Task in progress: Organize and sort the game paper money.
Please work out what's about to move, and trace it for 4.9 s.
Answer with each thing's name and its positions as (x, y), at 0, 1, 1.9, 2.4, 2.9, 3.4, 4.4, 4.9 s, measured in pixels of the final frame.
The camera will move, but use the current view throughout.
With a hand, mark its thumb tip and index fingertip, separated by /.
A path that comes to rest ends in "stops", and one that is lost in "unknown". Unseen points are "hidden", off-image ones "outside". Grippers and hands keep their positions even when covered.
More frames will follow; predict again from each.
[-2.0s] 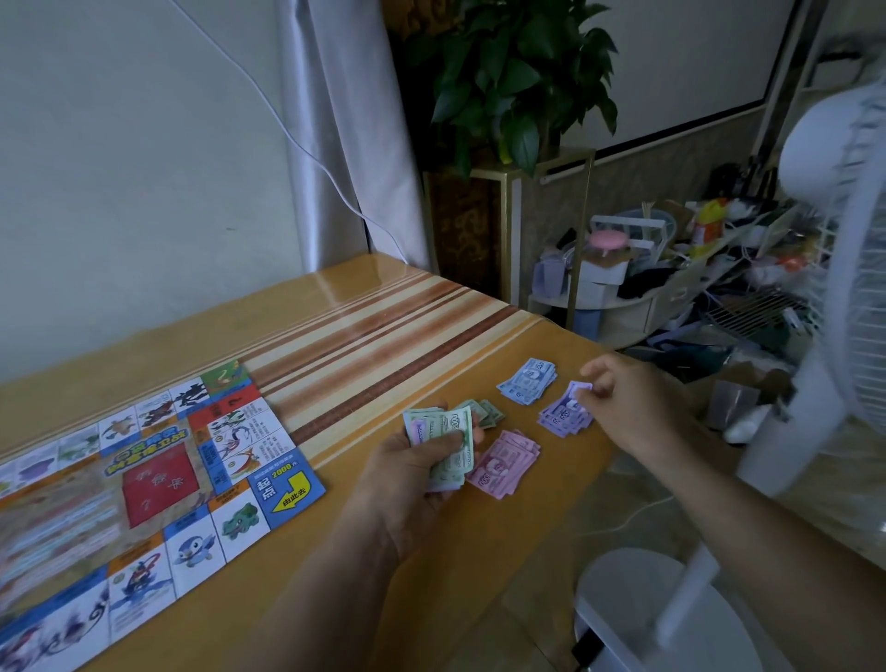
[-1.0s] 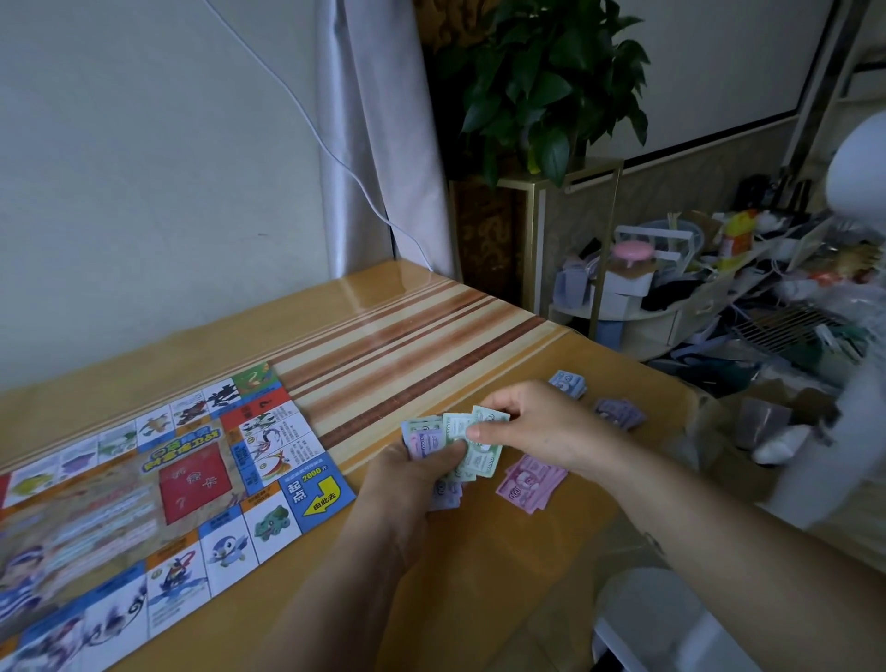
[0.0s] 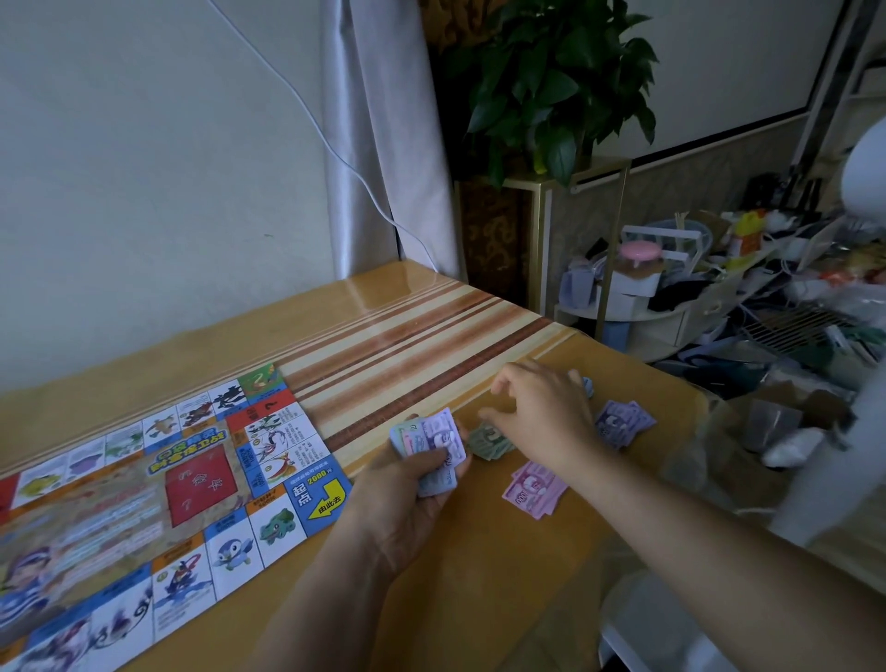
mixed stack of play money: (428, 450) (489, 452) (465, 450) (456, 455) (447, 481) (457, 487) (474, 480) (466, 489)
purple play bill: (440, 438) (625, 421) (623, 436) (623, 436) (623, 436) (623, 436) hidden hidden
blue play bill: hidden (517, 459) (562, 394) (576, 399) stops
pink play bill: hidden hidden (473, 456) (476, 460) (532, 479) (544, 495) stops
purple play bill: hidden hidden hidden hidden (459, 498) (494, 503) (608, 437) (626, 437)
left hand: (448, 452)/(452, 424) (511, 448)/(512, 412) (472, 438)/(481, 417) (487, 443)/(486, 427) (463, 469)/(471, 446) (490, 474)/(496, 459) (504, 464)/(510, 448) (496, 464)/(498, 456)
right hand: (476, 400)/(492, 384) (609, 400)/(617, 399) (568, 367)/(569, 369) (457, 424)/(486, 429) (525, 446)/(533, 440) (468, 469)/(483, 458) (585, 395)/(588, 381) (475, 451)/(473, 444)

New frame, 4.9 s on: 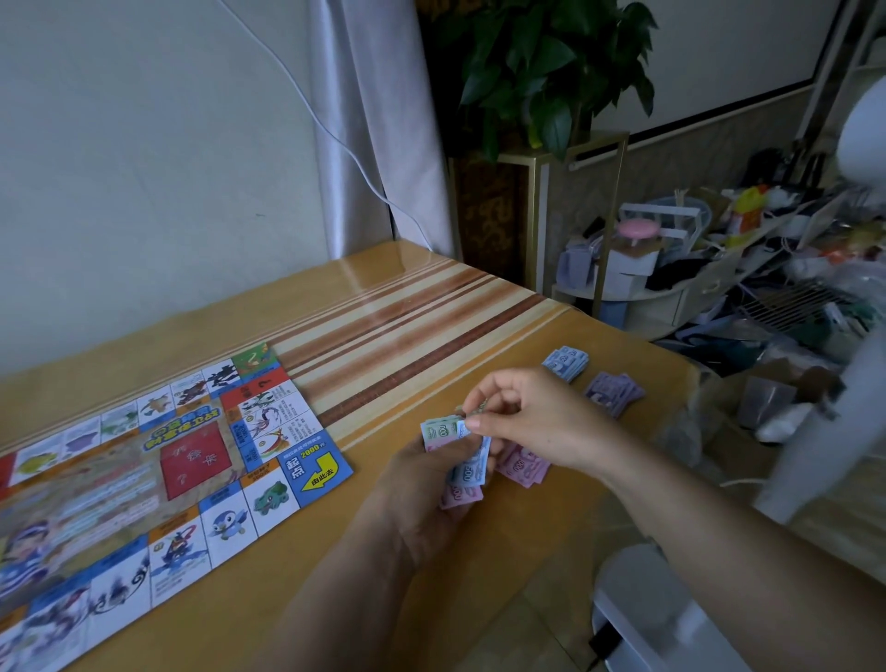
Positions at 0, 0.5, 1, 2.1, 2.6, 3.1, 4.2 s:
mixed stack of play money: (455, 459) (435, 435) (438, 430) (431, 432) (422, 431) (447, 426) (447, 430)
blue play bill: (472, 453) (550, 362) (563, 356) stops
few pink play bills: hidden (435, 436) (447, 435) (483, 421) (498, 413) (512, 427) (525, 459)
several green play bills: hidden hidden hidden (437, 432) (428, 431) (447, 424) (472, 443)
left hand: (485, 434)/(487, 426) (441, 420)/(441, 370) (464, 425)/(467, 394) (458, 420)/(460, 410) (451, 409)/(444, 395) (488, 417)/(487, 411) (471, 425)/(465, 382)
right hand: (465, 422)/(462, 415) (560, 334)/(556, 341) (453, 370)/(475, 391) (477, 397)/(473, 389) (492, 392)/(493, 396) (504, 407)/(508, 401) (453, 423)/(456, 394)

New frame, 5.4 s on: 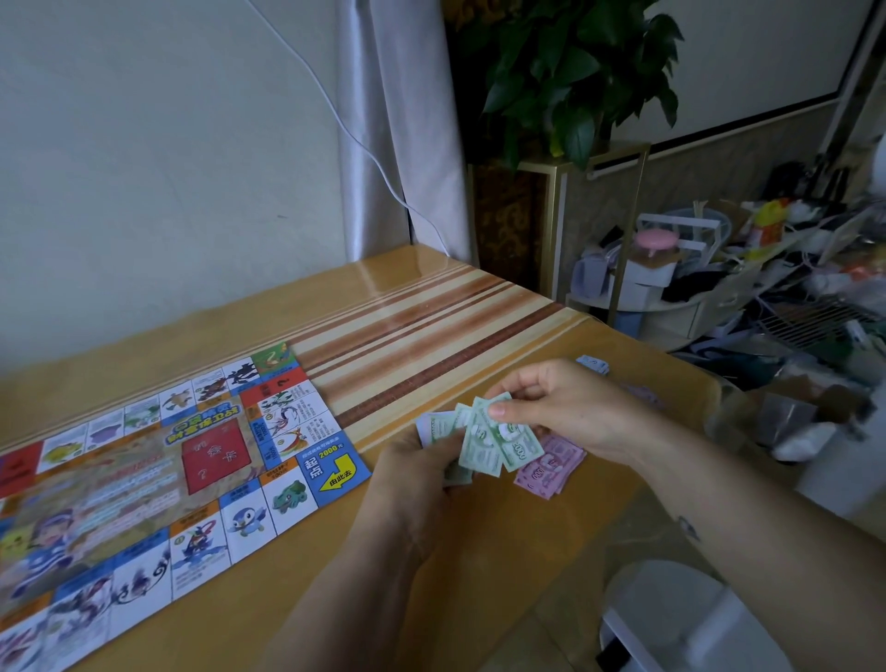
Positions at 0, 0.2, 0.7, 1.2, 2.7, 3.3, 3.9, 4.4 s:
mixed stack of play money: (442, 441) (442, 441) (435, 442) (421, 440) (451, 474) (487, 484) (504, 455) (490, 448)
several green play bills: (498, 434) (494, 442) (496, 437) (511, 378) (510, 414) stops
pink play bill: hidden hidden (432, 431) (426, 440) (540, 463) (561, 474) stops
purple play bill: hidden hidden hidden hidden (459, 490) (539, 489) (633, 416) hidden
blue play bill: hidden hidden hidden hidden hidden (490, 482) (517, 448) (529, 415)
left hand: (467, 429)/(477, 424) (473, 426)/(481, 424) (462, 426)/(475, 424) (434, 416)/(452, 410) (465, 463)/(474, 431) (511, 461)/(528, 452) (525, 451)/(545, 431) (510, 424)/(521, 412)
right hand: (484, 413)/(478, 398) (476, 420)/(469, 406) (479, 412)/(468, 393) (514, 358)/(510, 346) (536, 428)/(532, 419) (516, 437)/(522, 441) (617, 388)/(628, 378) (510, 395)/(518, 402)

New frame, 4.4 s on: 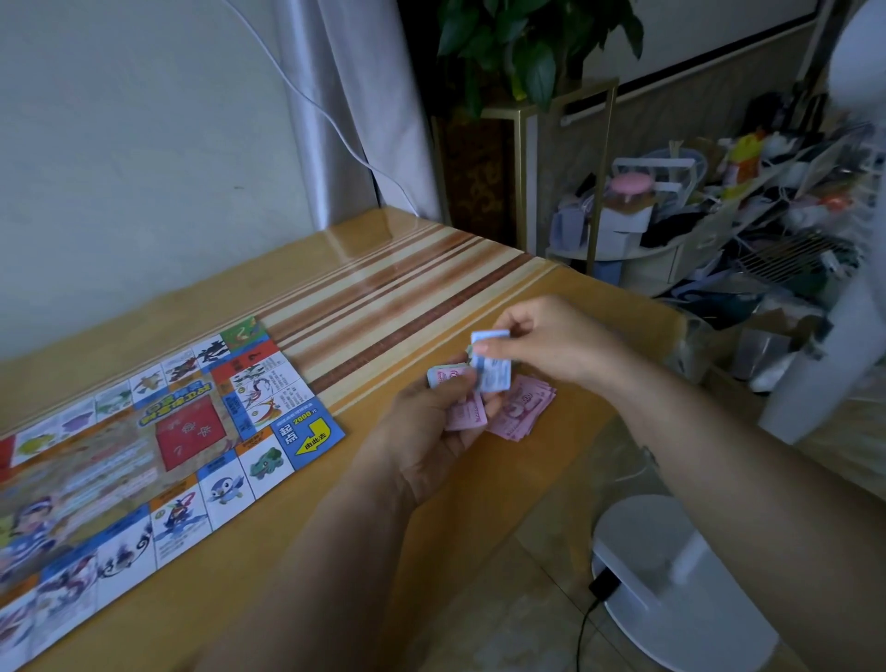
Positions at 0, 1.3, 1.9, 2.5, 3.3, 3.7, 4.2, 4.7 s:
mixed stack of play money: (457, 396) (410, 416) (428, 420) (407, 409) (423, 401) (430, 408) (432, 419) (440, 424)
blue play bill: (490, 360) (544, 317) (544, 317) (544, 317) hidden hidden hidden hidden
pink play bill: (461, 398) (504, 406) (511, 412) (511, 412) (511, 412) (511, 412) (511, 412) hidden
green play bill: hidden (396, 417) (449, 391) (459, 359) stops
blue play bill: hidden hidden (419, 421) (410, 387) (537, 325) (540, 310) stops
pink play bill: hidden hidden hidden (392, 400) (431, 391) (448, 393) (484, 384) (504, 413)
purple play bill: hidden hidden hidden hidden hidden hidden (431, 417) (465, 410)
left hand: (474, 371)/(486, 359) (422, 402)/(428, 368) (447, 400)/(448, 369) (430, 393)/(426, 365) (441, 391)/(433, 354) (460, 390)/(441, 353) (434, 390)/(436, 364) (470, 410)/(446, 358)
right hand: (473, 343)/(482, 350) (498, 372)/(501, 366) (444, 371)/(458, 377) (419, 324)/(440, 339) (533, 303)/(550, 290) (433, 358)/(452, 368) (491, 374)/(487, 365) (449, 377)/(469, 383)

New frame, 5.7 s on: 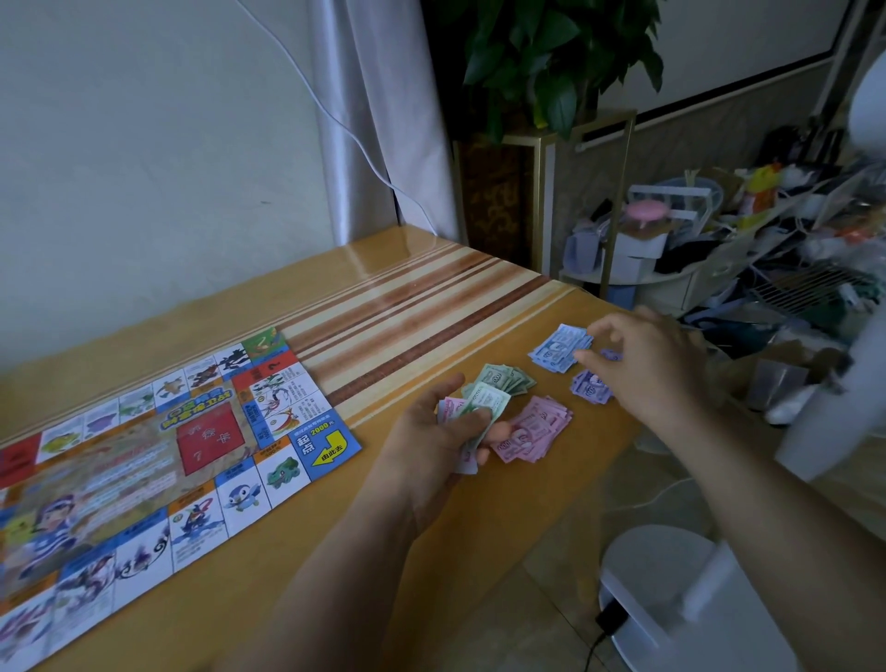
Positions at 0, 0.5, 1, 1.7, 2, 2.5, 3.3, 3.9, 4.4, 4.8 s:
mixed stack of play money: (464, 428) (441, 421) (441, 424) (454, 443) (460, 419) (453, 416) (442, 424) (462, 430) (432, 427) (432, 427)
purple play bill: (595, 377) (614, 354) stops
green play bill: (482, 410) (476, 374) (482, 374) (492, 374) (492, 374) (492, 374) hidden hidden hidden hidden
pink play bill: hidden (440, 421) (460, 411) (526, 433) (526, 433) (526, 433) (526, 433) hidden hidden hidden
blue play bill: hidden hidden (434, 420) (474, 418) (521, 357) (539, 348) (569, 332) stops
green play bill: hidden hidden hidden (451, 448) (460, 418) (471, 391) (494, 398) hidden hidden hidden
pink play bill: hidden hidden hidden hidden hidden (450, 418) (463, 414) (527, 434) stops
green play bill: hidden hidden hidden hidden hidden hidden (439, 424) (479, 414) (488, 388) hidden
green play bill: hidden hidden hidden hidden hidden hidden hidden (460, 429) (437, 407) (476, 377)
left hand: (491, 411)/(475, 370) (456, 397)/(440, 362) (464, 409)/(438, 367) (481, 423)/(453, 377) (471, 408)/(460, 370) (479, 399)/(456, 364) (473, 397)/(440, 361) (486, 415)/(452, 360) (446, 410)/(419, 372) (444, 398)/(420, 371)
right hand: (577, 348)/(590, 331) (481, 354)/(489, 353) (435, 372)/(451, 376) (480, 383)/(493, 383) (512, 336)/(516, 337) (477, 321)/(491, 325) (443, 381)/(467, 391) (472, 376)/(490, 387) (477, 364)/(490, 351) (459, 357)/(478, 373)

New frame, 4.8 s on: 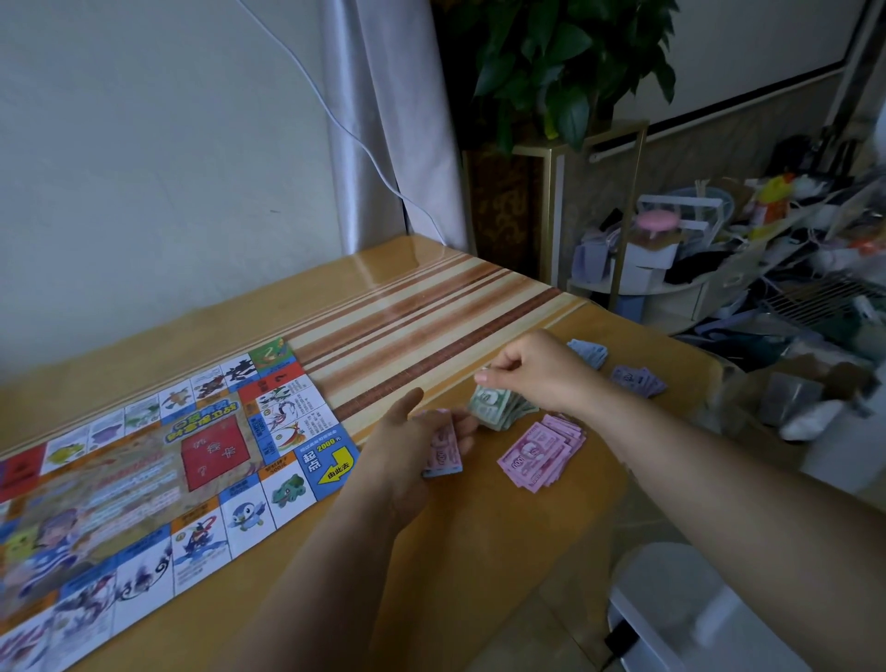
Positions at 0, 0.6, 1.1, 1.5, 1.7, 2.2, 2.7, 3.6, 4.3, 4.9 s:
mixed stack of play money: (442, 445) (456, 453) (476, 462) (477, 454) (480, 449) (474, 444) hidden hidden hidden hidden
pink play bill: (442, 443) (513, 414) (543, 461) (543, 461) (543, 461) (543, 461) (543, 461) hidden hidden hidden
several blue play bills: hidden (456, 453) (489, 451) (501, 432) (505, 426) (508, 418) (572, 329) hidden hidden hidden
pink play bill: hidden hidden hidden hidden hidden (471, 448) (464, 409) (541, 455) hidden hidden
left hand: (454, 416)/(429, 387) (473, 436)/(471, 394) (518, 445)/(490, 388) (501, 440)/(473, 375) (490, 436)/(472, 377) (487, 419)/(459, 367) (458, 384)/(453, 354) (499, 399)/(497, 380) outside outside
right hand: (469, 374)/(488, 389) (498, 388)/(502, 391) (484, 421)/(501, 425) (496, 409)/(499, 417) (501, 395)/(509, 409) (494, 392)/(500, 408) (562, 316)/(569, 310) (473, 339)/(479, 339) outside outside

